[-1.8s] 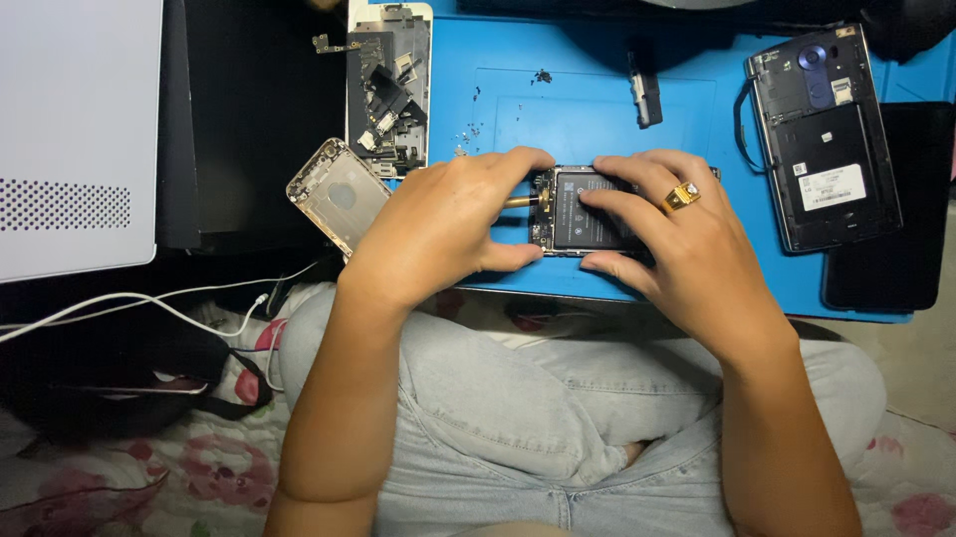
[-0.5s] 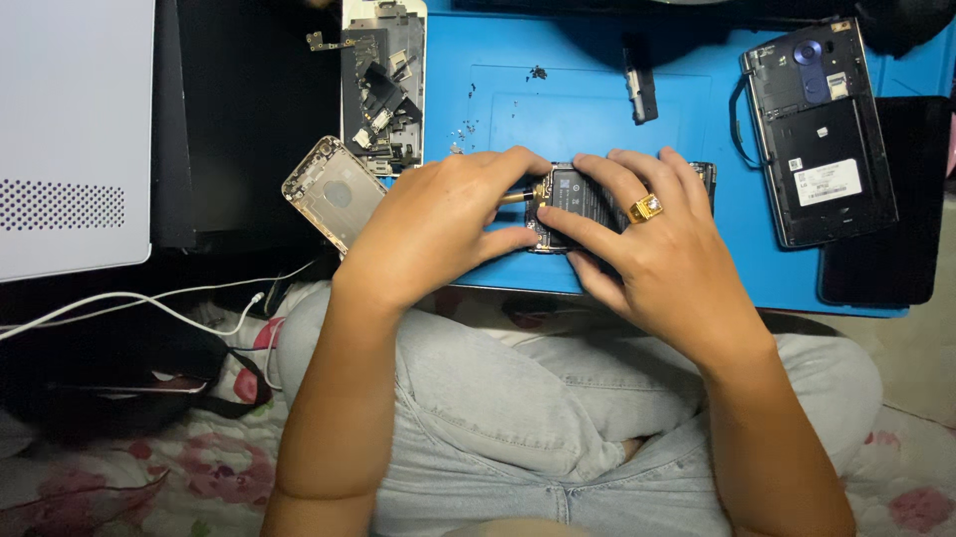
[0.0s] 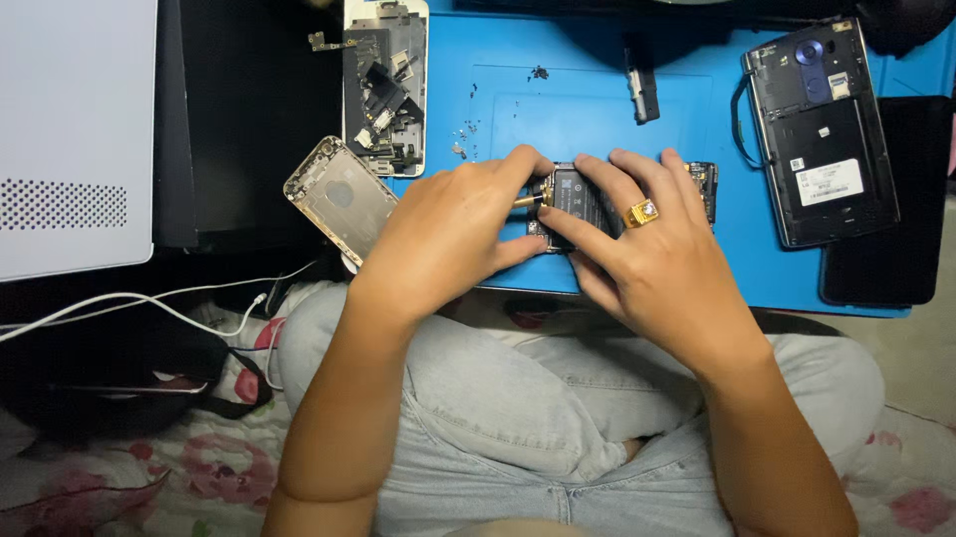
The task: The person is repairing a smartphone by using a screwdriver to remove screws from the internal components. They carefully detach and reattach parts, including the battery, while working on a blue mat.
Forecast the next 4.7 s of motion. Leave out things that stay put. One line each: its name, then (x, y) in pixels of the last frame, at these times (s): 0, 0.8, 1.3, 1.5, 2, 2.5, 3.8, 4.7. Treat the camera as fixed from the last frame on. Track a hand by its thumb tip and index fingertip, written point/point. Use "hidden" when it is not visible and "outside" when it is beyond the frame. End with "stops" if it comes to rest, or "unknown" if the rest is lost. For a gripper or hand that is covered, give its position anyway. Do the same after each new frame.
gold precision screwdriver: (523, 201) (514, 192) (510, 188) (509, 189) (511, 192) (514, 192) (423, 118) (434, 121)
left hand: (544, 248)/(534, 179) (544, 248)/(529, 169) (533, 233)/(531, 165) (535, 232)/(530, 172) (531, 239)/(534, 174) (532, 240)/(532, 175) (388, 81)/(442, 92) (407, 85)/(456, 99)
right hand: (568, 247)/(548, 209) (565, 248)/(549, 213) (566, 245)/(547, 210) (565, 243)/(546, 210) (563, 244)/(549, 212) (565, 242)/(551, 220) (544, 233)/(545, 183) (545, 233)/(544, 211)

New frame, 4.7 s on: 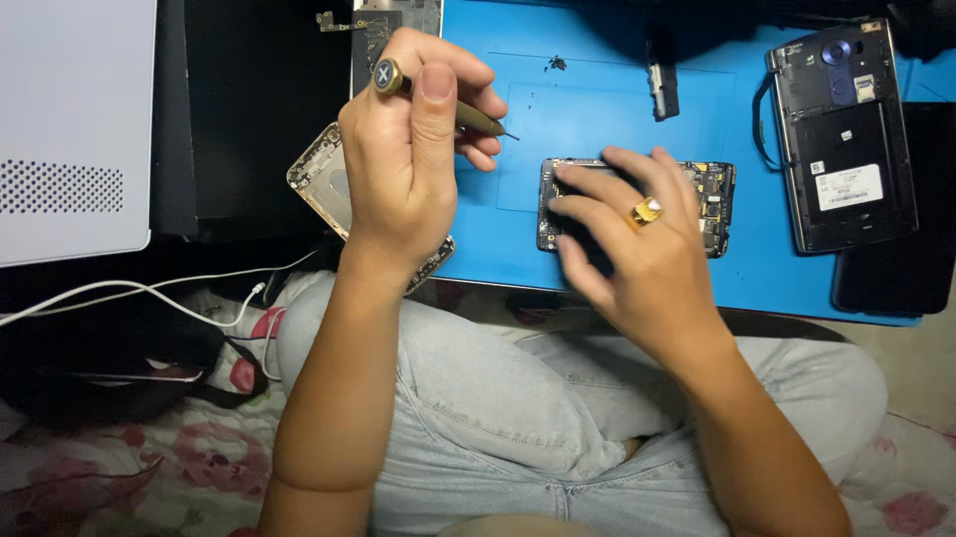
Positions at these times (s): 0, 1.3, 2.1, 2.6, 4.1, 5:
gold precision screwdriver: (456, 109) (442, 79) (436, 62) (444, 60) (541, 106) (551, 118)
narrow black speaker module: (662, 81) (662, 81) (662, 81) (662, 81) (610, 129) (584, 165)
left hand: (432, 69)/(477, 86) (481, 87)/(457, 48) (470, 69)/(455, 42) (475, 69)/(457, 45) (596, 185)/(573, 71) (595, 219)/(587, 84)
right hand: (558, 229)/(559, 206) (552, 231)/(553, 195) (599, 223)/(553, 201) (594, 220)/(557, 202) (628, 172)/(635, 178) (588, 211)/(602, 231)

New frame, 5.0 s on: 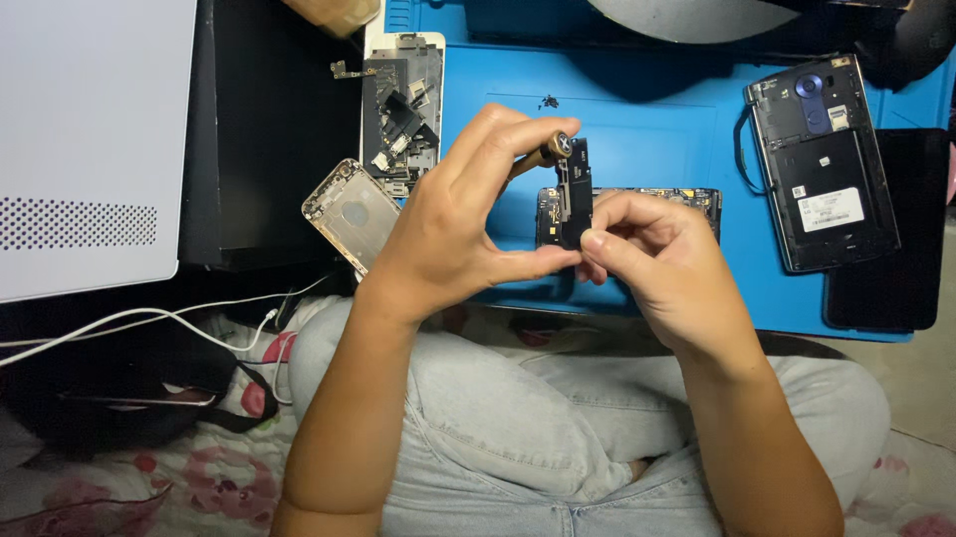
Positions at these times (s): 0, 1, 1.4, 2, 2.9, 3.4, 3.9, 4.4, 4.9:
gold precision screwdriver: (542, 154) (536, 195) (536, 197) (533, 200) (500, 96) (487, 83) (503, 97) (496, 102) (544, 154)
narrow black speaker module: (575, 194) (551, 231) stops
left hand: (586, 244)/(572, 124) (542, 285)/(548, 193) (541, 285)/(549, 193) (543, 274)/(543, 195) (497, 111)/(524, 125) (509, 93)/(510, 73) (523, 99)/(523, 84) (515, 106)/(518, 89) (557, 173)/(557, 150)
right hand: (581, 236)/(594, 255) (567, 271)/(580, 233) (568, 271)/(567, 231) (568, 271)/(559, 234) (540, 255)/(553, 224) (537, 256)/(551, 208) (545, 255)/(553, 205) (539, 258)/(557, 204) (585, 214)/(601, 198)

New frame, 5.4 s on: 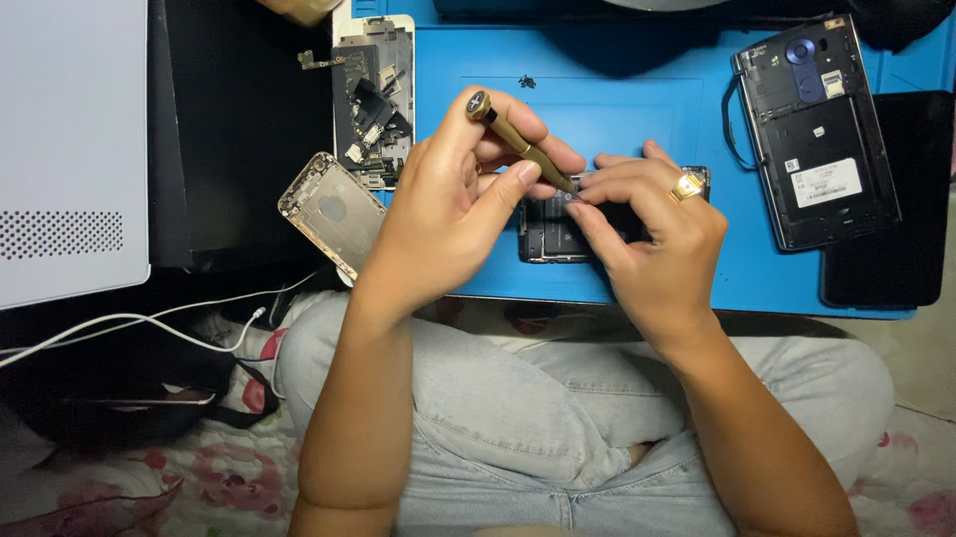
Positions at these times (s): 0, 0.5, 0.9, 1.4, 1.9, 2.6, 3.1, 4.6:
gold precision screwdriver: (521, 145) (520, 146) (470, 111) (502, 128) (506, 132) (534, 143) (530, 140) (542, 148)
left hand: (536, 165)/(535, 142) (536, 165)/(538, 140) (490, 140)/(426, 32) (515, 148)/(491, 78) (521, 152)/(504, 84) (531, 149)/(562, 112) (541, 138)/(553, 107) (551, 156)/(578, 110)
right hand: (572, 196)/(586, 203) (571, 194)/(586, 203) (527, 246)/(539, 200) (521, 255)/(529, 202) (522, 259)/(530, 207) stops

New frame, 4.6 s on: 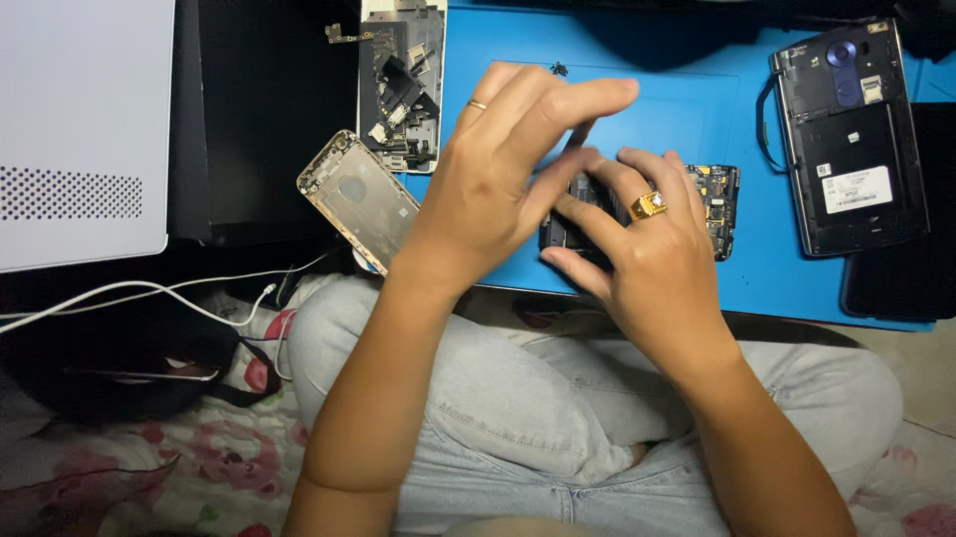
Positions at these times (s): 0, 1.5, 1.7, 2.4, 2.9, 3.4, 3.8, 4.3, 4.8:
gold precision screwdriver: (580, 134) (503, 76) (514, 83) (557, 122) (569, 137) (570, 141) (571, 146) (553, 126) (565, 127)
narrow black speaker module: (553, 218) (578, 202) stops
left hand: (586, 143)/(623, 96) (518, 83)/(509, 66) (521, 93)/(516, 81) (565, 129)/(541, 104) (581, 147)/(559, 122) (581, 152)/(561, 126) (589, 155)/(566, 132) (563, 152)/(547, 82) (570, 154)/(564, 92)
right hand: (545, 246)/(561, 196) (480, 427)/(519, 416) (480, 397)/(527, 400) (622, 197)/(646, 164) (635, 184)/(646, 189) (637, 181)/(646, 190) (632, 181)/(648, 193) (551, 251)/(592, 174) (567, 220)/(546, 202)

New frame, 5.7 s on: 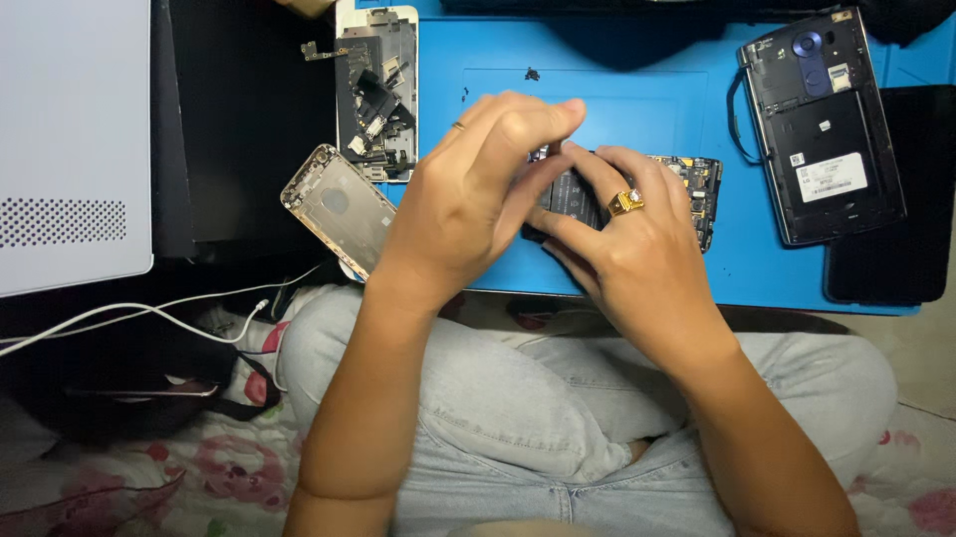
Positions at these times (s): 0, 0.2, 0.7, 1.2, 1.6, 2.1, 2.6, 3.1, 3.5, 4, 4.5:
gold precision screwdriver: (554, 148) (556, 146) (550, 137) (558, 142) (560, 141) (568, 144) (568, 143) (486, 81) (479, 86) stops
left hand: (562, 155)/(574, 115) (560, 154)/(578, 113) (569, 143)/(568, 107) (553, 150)/(582, 107) (578, 159)/(581, 99) (573, 164)/(594, 104) (567, 160)/(592, 112) (504, 102)/(476, 26) (492, 92)/(485, 76) (489, 93)/(483, 80) (493, 94)/(467, 82)
right hand: (541, 227)/(536, 215) (540, 232)/(530, 213) (542, 226)/(530, 213) (541, 229)/(527, 214) (540, 226)/(542, 219) (540, 230)/(558, 223) (539, 229)/(535, 219) (541, 231)/(528, 213) (542, 231)/(529, 212) (541, 230)/(530, 213) (554, 221)/(550, 195)

